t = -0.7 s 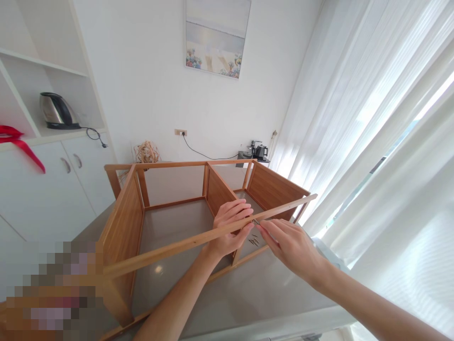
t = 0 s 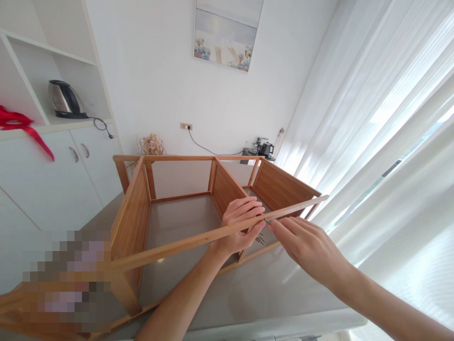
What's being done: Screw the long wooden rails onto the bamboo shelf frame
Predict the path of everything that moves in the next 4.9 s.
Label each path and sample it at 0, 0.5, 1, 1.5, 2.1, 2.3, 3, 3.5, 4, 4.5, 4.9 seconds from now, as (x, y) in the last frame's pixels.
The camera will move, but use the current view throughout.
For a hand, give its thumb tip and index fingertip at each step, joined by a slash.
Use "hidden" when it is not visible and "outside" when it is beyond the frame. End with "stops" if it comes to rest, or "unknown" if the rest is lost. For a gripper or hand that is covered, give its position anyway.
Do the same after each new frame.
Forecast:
right hand: (278, 231)/(275, 238) (267, 225)/(259, 232) (268, 222)/(259, 223) (266, 222)/(261, 224) (279, 234)/(274, 231) (277, 232)/(269, 228) (276, 230)/(265, 227) (277, 230)/(265, 230) (276, 231)/(266, 228) (264, 226)/(263, 236) (264, 234)/(259, 240)

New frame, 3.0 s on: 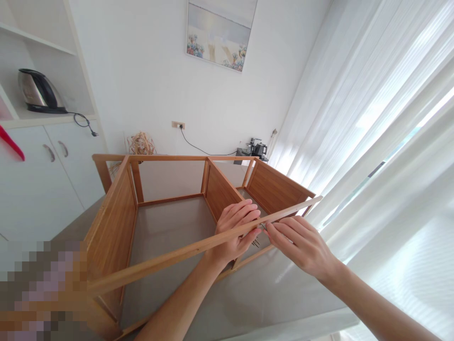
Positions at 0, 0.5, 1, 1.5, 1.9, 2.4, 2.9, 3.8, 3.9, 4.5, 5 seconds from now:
right hand: (273, 236)/(262, 233) (275, 236)/(262, 235) (274, 236)/(263, 234) (261, 232)/(260, 241) (262, 240)/(256, 247) (269, 237)/(267, 241) (274, 237)/(269, 240) (275, 234)/(272, 242) (272, 235)/(276, 250) (275, 235)/(269, 239) (275, 234)/(267, 238)

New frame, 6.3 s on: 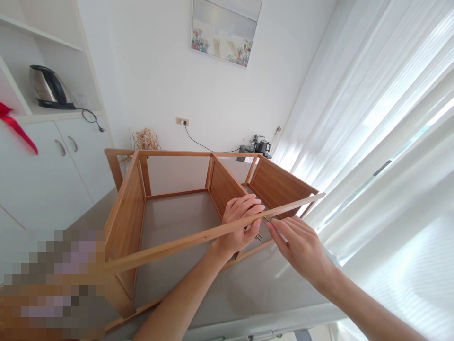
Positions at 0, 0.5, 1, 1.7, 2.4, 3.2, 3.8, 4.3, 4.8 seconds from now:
small metal hex key: (267, 220) (265, 219) (263, 223) (269, 220) (267, 220) (265, 229) (268, 256) hidden hidden
bamboo side frame with long rails: (246, 226) (246, 225) (246, 226) (248, 226) (248, 226) (247, 225) (253, 229) (241, 230) (239, 231)
right hand: (272, 228)/(273, 236) (271, 227)/(275, 240) (264, 224)/(261, 234) (272, 230)/(272, 237) (272, 228)/(280, 243) (267, 230)/(269, 241) (260, 248)/(256, 251) (258, 222)/(253, 225) (248, 228)/(248, 228)

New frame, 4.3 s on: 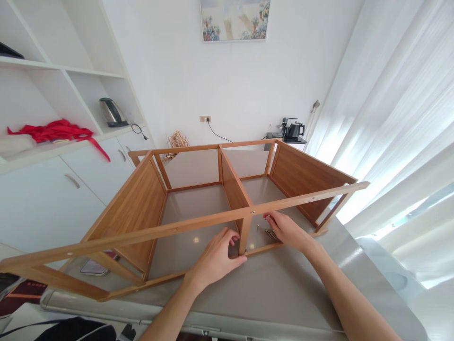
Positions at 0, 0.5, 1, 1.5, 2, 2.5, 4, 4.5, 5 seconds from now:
bamboo side frame with long rails: (246, 224) (245, 225) (244, 226) (245, 226) (242, 228) (243, 229) (252, 226) (255, 226) (256, 225)
left hand: (244, 258)/(239, 244) (244, 260)/(242, 249) (245, 258)/(248, 250) (243, 260)/(244, 248) (238, 255)/(237, 257) (238, 253)/(238, 253) (242, 255)/(238, 249) stops
right hand: (269, 216)/(264, 219) (259, 222)/(260, 222) (260, 226)/(257, 227) (256, 232)/(256, 237) (250, 244)/(245, 248) stops

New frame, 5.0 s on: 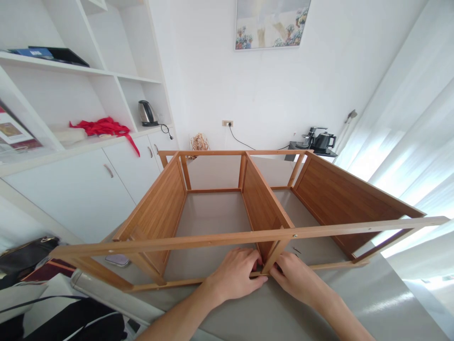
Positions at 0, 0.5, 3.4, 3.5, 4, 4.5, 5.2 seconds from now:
bamboo side frame with long rails: (280, 246) (277, 248) (310, 282) (299, 264) (277, 246) stops
left hand: (265, 281)/(259, 269) (264, 279)/(258, 267) (258, 278)/(255, 279) (258, 276)/(256, 275) (263, 278)/(264, 272) stops

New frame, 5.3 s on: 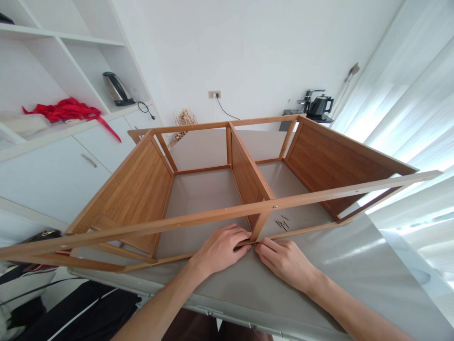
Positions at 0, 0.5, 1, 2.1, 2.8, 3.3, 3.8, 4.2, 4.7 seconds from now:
bamboo side frame with long rails: (263, 217) (262, 218) (258, 224) (240, 257) (291, 250) (287, 245) (286, 244) (292, 239) (285, 231)
left hand: (250, 246)/(251, 242) (250, 246)/(253, 242) (247, 245)/(253, 239) (239, 251)/(252, 241) (248, 247)/(248, 248) (249, 245)/(246, 246) (249, 245)/(245, 242) (248, 245)/(245, 236) (246, 242)/(248, 239)

